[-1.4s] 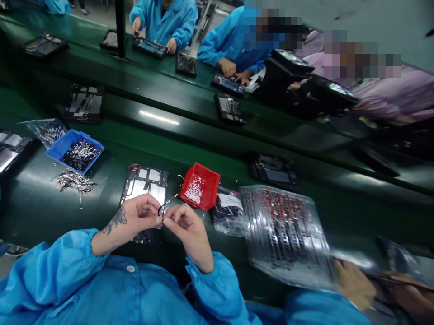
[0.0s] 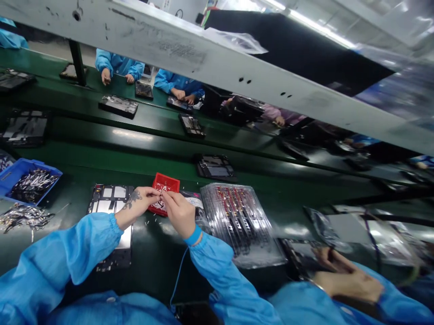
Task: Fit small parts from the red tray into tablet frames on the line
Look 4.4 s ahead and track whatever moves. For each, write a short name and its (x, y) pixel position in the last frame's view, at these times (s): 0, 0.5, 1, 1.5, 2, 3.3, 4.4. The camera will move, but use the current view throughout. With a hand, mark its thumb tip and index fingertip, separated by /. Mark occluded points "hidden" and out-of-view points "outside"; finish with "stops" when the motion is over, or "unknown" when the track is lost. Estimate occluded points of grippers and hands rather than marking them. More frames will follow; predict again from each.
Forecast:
thin black flex cable: (161, 194) (159, 194) (157, 194) (151, 193) (136, 196) (90, 216) (99, 209)
left hand: (161, 197)/(164, 196) (156, 199)/(160, 196) (155, 195)/(159, 196) (150, 196)/(153, 197) (133, 196)/(136, 193) (84, 217)/(88, 212) (88, 217)/(98, 216)
right hand: (165, 199)/(159, 194) (167, 186)/(164, 193) (162, 196)/(157, 194) (170, 191)/(167, 197) (129, 205)/(127, 211) (96, 215)/(100, 223) (102, 204)/(101, 206)

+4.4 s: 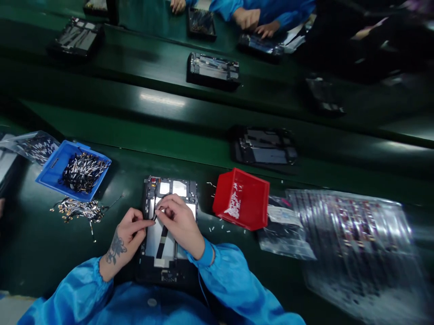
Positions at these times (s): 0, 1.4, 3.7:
left hand: (143, 225)/(155, 225) (142, 226)/(156, 219) (69, 223)/(77, 216)
right hand: (158, 210)/(158, 213) (157, 208)/(163, 213) (194, 192)/(183, 186)

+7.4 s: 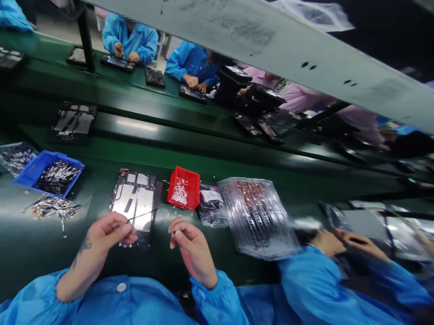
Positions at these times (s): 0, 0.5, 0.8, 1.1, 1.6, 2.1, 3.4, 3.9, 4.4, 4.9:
thin black flex cable: (139, 217) (134, 212) (129, 207) (128, 208) (131, 209) (162, 193) (181, 189) (182, 190) (180, 195) (168, 190)
left hand: (132, 223)/(128, 228) (137, 211)/(131, 213) (137, 214)/(133, 204) (139, 214)/(139, 204) (140, 215)/(140, 205) (171, 203)/(166, 193) (181, 192)/(185, 191) (181, 192)/(183, 193) (178, 198)/(182, 196) (168, 192)/(168, 187)
right hand: (176, 231)/(173, 235) (149, 220)/(147, 227) (144, 215)/(139, 219) (143, 214)/(140, 219) (145, 215)/(141, 222) (185, 193)/(177, 195) (195, 181)/(192, 191) (186, 190)/(183, 191) (188, 192)/(185, 196) (161, 198)/(159, 201)

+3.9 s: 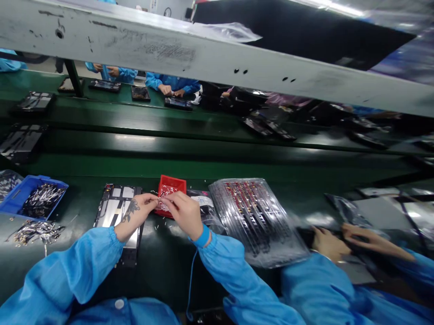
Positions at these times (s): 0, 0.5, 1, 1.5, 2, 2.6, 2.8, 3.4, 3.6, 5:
thin black flex cable: (161, 200) (160, 205) (147, 200) (115, 226) (103, 221) (105, 218) (105, 218) (107, 214) (111, 212) (112, 210)
left hand: (160, 201)/(163, 202) (157, 208)/(161, 205) (144, 203)/(146, 197) (112, 230)/(114, 239) (95, 225)/(103, 224) (100, 220)/(101, 226) (100, 221)/(99, 226) (99, 221)/(102, 215) (98, 221)/(108, 220) (100, 221)/(112, 217)
right hand: (164, 199)/(162, 201) (166, 200)/(166, 205) (140, 210)/(140, 213) (115, 226)/(121, 233) (106, 219)/(114, 227) (109, 217)/(112, 223) (109, 217)/(111, 222) (110, 206)/(110, 209) (112, 206)/(111, 207) (114, 203)/(116, 205)

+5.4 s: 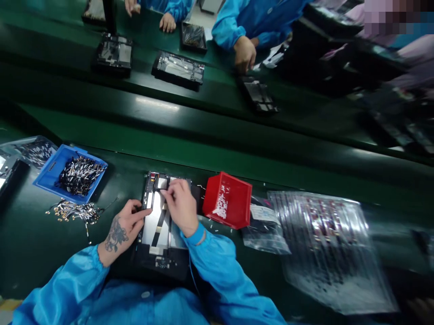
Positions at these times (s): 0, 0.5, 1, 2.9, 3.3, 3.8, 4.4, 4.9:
black tablet frame with silver panels: (165, 222) (165, 201) (164, 124) (82, 135) stops
thin black flex cable: hidden hidden hidden (46, 224) (43, 232) (69, 269) (174, 266) (178, 271)
left hand: (140, 219)/(151, 212) (154, 237)/(166, 223) (160, 150)/(163, 137) (37, 234)/(45, 227) (41, 240)/(44, 232) (62, 284)/(64, 268) (175, 299)/(169, 284) (170, 282)/(174, 281)
right hand: (168, 190)/(171, 197) (184, 249)/(189, 231) (283, 268)/(269, 257) (271, 283)/(264, 271) (201, 270)/(197, 262) (173, 324)/(172, 315) (179, 315)/(177, 313) (182, 295)/(176, 299)

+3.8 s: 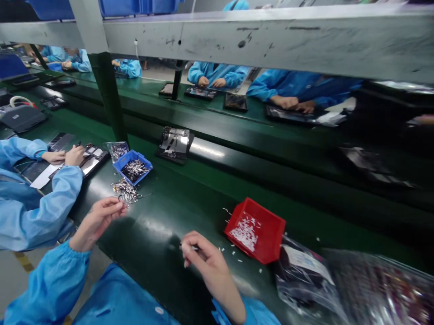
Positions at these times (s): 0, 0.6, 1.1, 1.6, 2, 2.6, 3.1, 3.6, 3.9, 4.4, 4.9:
thin black flex cable: (127, 203) (189, 224) (191, 234) (190, 236) (190, 237) (190, 226) (273, 242) (261, 230) (261, 235) (265, 229) (258, 232)
left hand: (124, 205)/(123, 204) (186, 238)/(183, 238) (184, 240)/(187, 244) (183, 240)/(186, 244) (185, 240)/(186, 244) (193, 242)/(188, 233) (269, 260)/(265, 249) (257, 233)/(263, 240) (255, 237)/(260, 246) (263, 236)/(265, 245) (255, 236)/(258, 243)
right hand: (183, 243)/(182, 253) (187, 252)/(185, 257) (191, 245)/(186, 251) (190, 244)/(186, 249) (190, 242)/(188, 249) (199, 236)/(194, 237) (279, 233)/(280, 242) (270, 239)/(259, 230) (264, 236)/(257, 239) (272, 224)/(264, 232) (263, 236)/(254, 233)

